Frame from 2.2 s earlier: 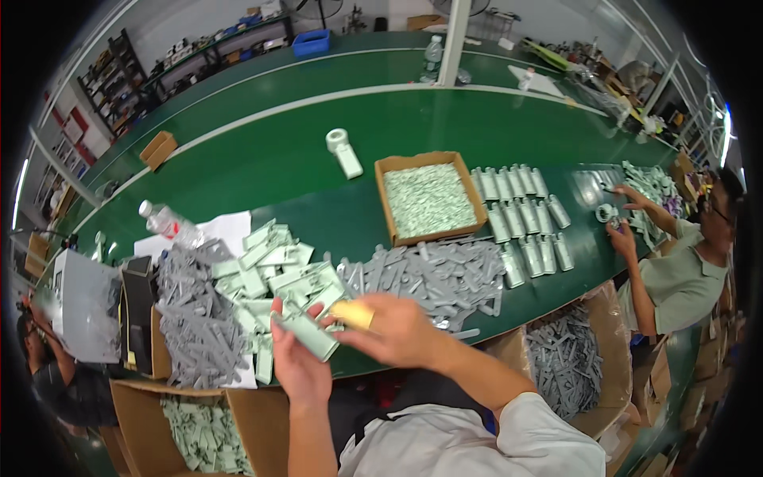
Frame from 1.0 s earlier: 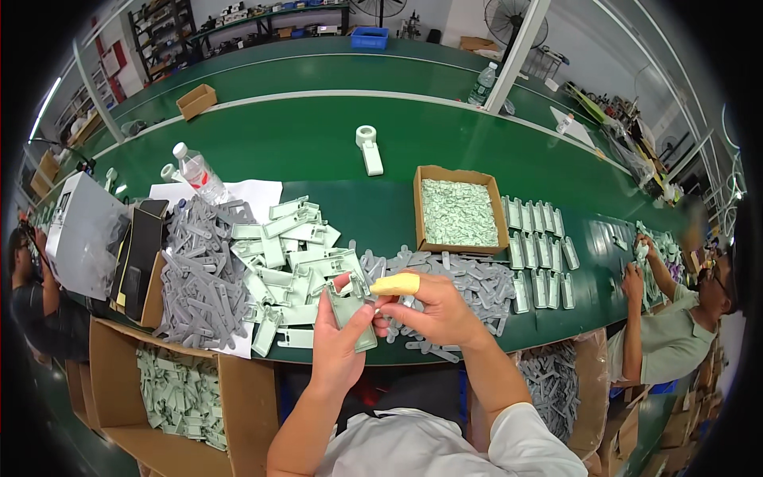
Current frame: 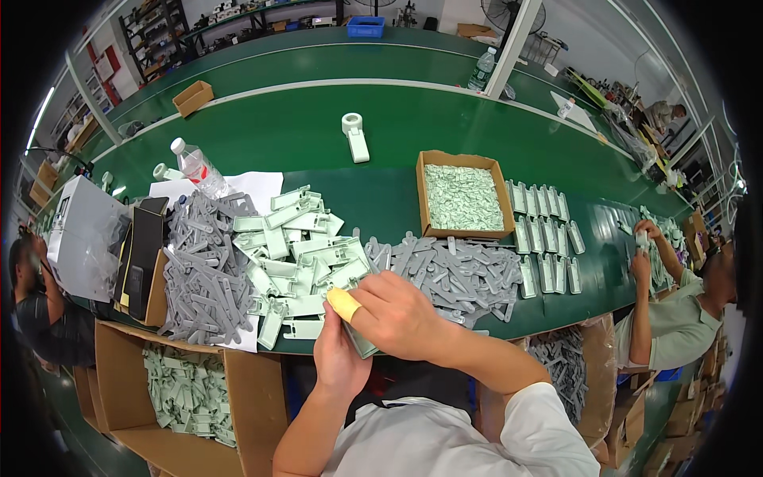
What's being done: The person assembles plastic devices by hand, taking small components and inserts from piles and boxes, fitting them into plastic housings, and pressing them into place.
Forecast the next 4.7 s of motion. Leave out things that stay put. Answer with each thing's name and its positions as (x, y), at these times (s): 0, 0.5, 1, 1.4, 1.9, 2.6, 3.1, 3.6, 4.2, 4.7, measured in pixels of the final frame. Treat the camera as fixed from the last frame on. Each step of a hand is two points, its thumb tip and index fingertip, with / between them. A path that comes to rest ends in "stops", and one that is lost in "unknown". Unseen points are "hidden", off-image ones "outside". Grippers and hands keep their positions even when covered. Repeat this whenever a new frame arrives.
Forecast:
pale green plastic housing: (358, 334) (355, 300) (523, 250) (574, 214) (573, 209) stops
pale green plastic housing: hidden hidden hidden hidden (271, 228) (334, 315) (368, 289) (355, 316) (338, 315) (330, 312)
gray plastic strip: hidden hidden hidden hidden hidden hidden (434, 290) (402, 296) (407, 312) (366, 299)
left hand: (322, 304)/(354, 287) (320, 292)/(357, 270) (271, 222)/(275, 191) (262, 212)/(266, 184) (278, 218)/(273, 210) (343, 310)/(341, 295) (398, 292)/(378, 269) (344, 298)/(350, 283) (364, 312)/(338, 281) (324, 287)/(324, 275)
right hand: (355, 318)/(342, 296) (362, 325)/(369, 287) (518, 266)/(535, 247) (572, 220)/(582, 218) (571, 213)/(582, 206) (453, 255)/(454, 250) (444, 280)/(432, 262) (401, 298)/(398, 278) (413, 298)/(412, 273) (371, 324)/(368, 313)

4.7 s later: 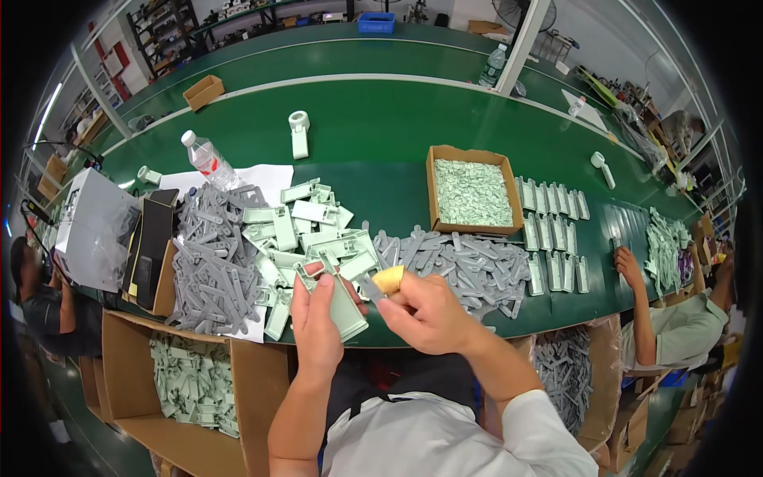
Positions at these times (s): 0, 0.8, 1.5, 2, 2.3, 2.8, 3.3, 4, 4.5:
pale green plastic housing: (337, 303) (350, 312) (352, 305) (300, 322) (280, 354) (255, 345) (263, 334) (296, 306) (308, 302)
gray plastic strip: (373, 291) (375, 279) (362, 287) (306, 321) hidden hidden hidden hidden hidden
gray plastic strip: hidden hidden hidden hidden (242, 279) (241, 299) (265, 331) (294, 310) (305, 306)
left hand: (332, 278)/(332, 266) (337, 292)/(334, 275) (348, 300)/(349, 283) (299, 314)/(294, 301) (281, 348)/(277, 333) (230, 345)/(233, 322) (264, 340)/(250, 304) (309, 319)/(286, 278) (318, 314)/(290, 277)
right hand: (377, 315)/(375, 305) (371, 296)/(380, 276) (365, 302)/(370, 282) (314, 299)/(308, 284) (244, 288)/(248, 278) (248, 309)/(238, 298) (276, 347)/(262, 324) (324, 344)/(314, 311) (339, 332)/(332, 306)

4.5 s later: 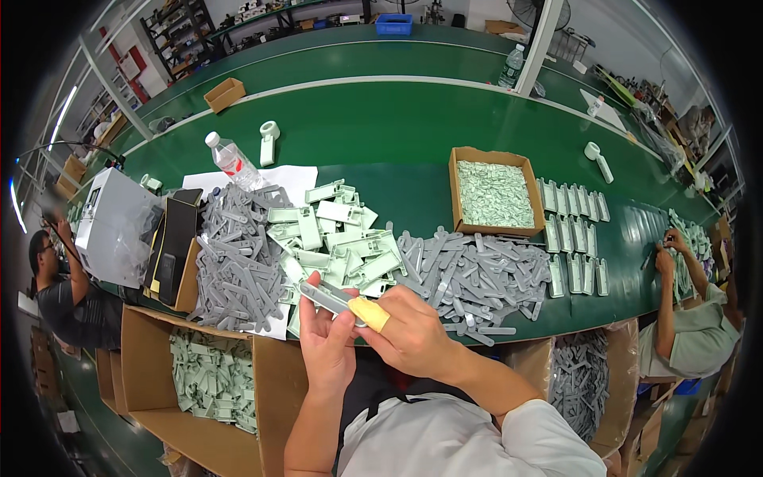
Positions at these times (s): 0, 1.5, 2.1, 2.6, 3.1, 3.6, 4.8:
pale green plastic housing: (334, 299) (406, 275) (384, 295) (392, 311) (388, 313) (393, 314) (388, 289)
small pale green clip: hidden (433, 240) (409, 288) hidden hidden hidden hidden
left hand: (343, 311)/(316, 275) (422, 276)/(396, 245) (404, 293)/(378, 259) (352, 288)/(384, 271) (352, 286)/(384, 270) (362, 287)/(391, 271) (356, 281)/(393, 262)
right hand: (363, 329)/(358, 303) (438, 249)/(429, 226) (419, 288)/(414, 256) (396, 297)/(380, 271) (395, 302)/(388, 287) (391, 299)/(393, 287) (394, 311)/(404, 275)

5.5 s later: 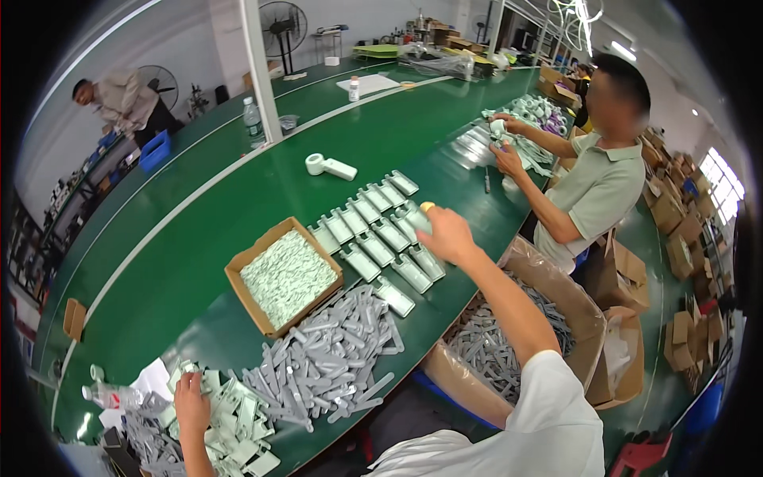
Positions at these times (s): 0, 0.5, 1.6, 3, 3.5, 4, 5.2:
pale green plastic housing: (418, 223) (420, 216) (401, 232) stops
pale green plastic housing: (187, 374) (186, 378) (282, 453) (253, 447) (247, 459) (247, 458) outside
gray plastic strip: hidden hidden hidden (251, 433) (239, 436) (240, 445) hidden
left hand: (198, 399)/(197, 374) (187, 391)/(179, 368) (278, 443)/(270, 431) (228, 442)/(231, 426) (227, 456)/(225, 441) (238, 454)/(236, 444) outside
right hand: (417, 234)/(424, 212) (420, 225)/(429, 211) (304, 334)/(302, 319) (249, 432)/(240, 420) (245, 446)/(234, 434) (247, 456)/(242, 445) (189, 455)/(183, 449)

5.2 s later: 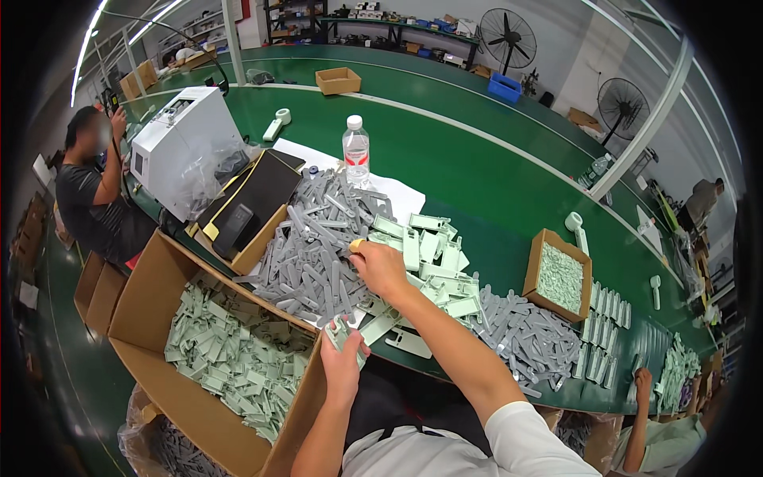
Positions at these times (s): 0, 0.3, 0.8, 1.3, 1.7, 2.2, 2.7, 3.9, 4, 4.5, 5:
pale green plastic housing: (346, 340) (332, 306) (372, 328) (418, 336) (436, 338) (447, 322) (441, 319) (457, 321) (460, 318) (447, 332) (450, 347)
gray plastic strip: (348, 252) (359, 248) (379, 288) (419, 330) (438, 334) (443, 327) (437, 321) (455, 323) (458, 320) hidden hidden
left hand: (356, 332)/(345, 317) (351, 300)/(334, 286) (378, 311)/(377, 292) (400, 331)/(401, 298) (422, 338)/(418, 300) (452, 338)/(437, 297) (439, 325)/(426, 295) (457, 325)/(445, 298) (463, 324)/(446, 294) (444, 315)/(442, 293) (452, 328)/(452, 312)
right hand: (354, 260)/(356, 251) (362, 243)/(364, 231) (394, 298)/(385, 280) (434, 343)/(435, 322) (450, 356)/(455, 332) (460, 364)/(466, 334) (461, 351)/(472, 329) (479, 345)/(491, 325) (480, 344)/(491, 323) (547, 286)/(549, 279) (547, 279)/(547, 273)

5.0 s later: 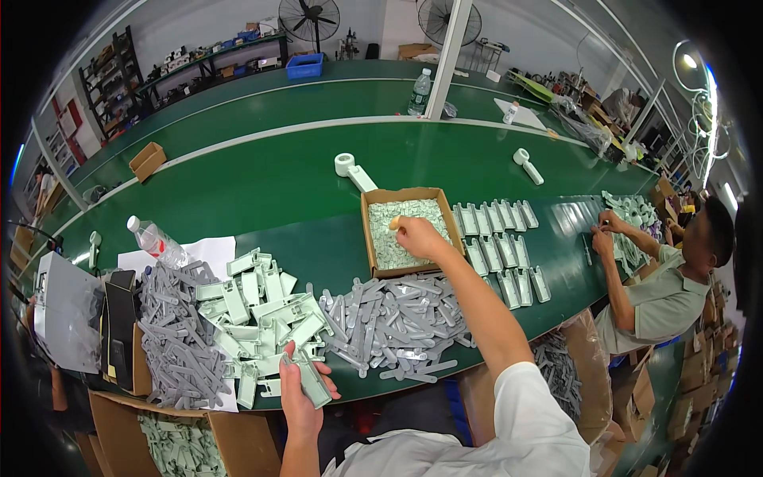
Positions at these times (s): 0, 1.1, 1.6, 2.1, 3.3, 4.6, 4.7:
pale green plastic housing: (309, 378) (288, 373) (303, 397) (300, 399) (303, 396) (307, 393) (306, 389)
small pale green clip: (395, 234) (315, 369) hidden hidden hidden hidden hidden
left hand: (293, 363)/(295, 342) (294, 369)/(280, 336) (268, 372)/(290, 345) (260, 372)/(281, 344) (267, 370)/(288, 345) stops
right hand: (401, 237)/(399, 231) (324, 369)/(301, 350) (301, 383)/(279, 369) (300, 385)/(283, 371) (304, 384)/(291, 368) (312, 384)/(301, 367) (315, 381)/(305, 363)

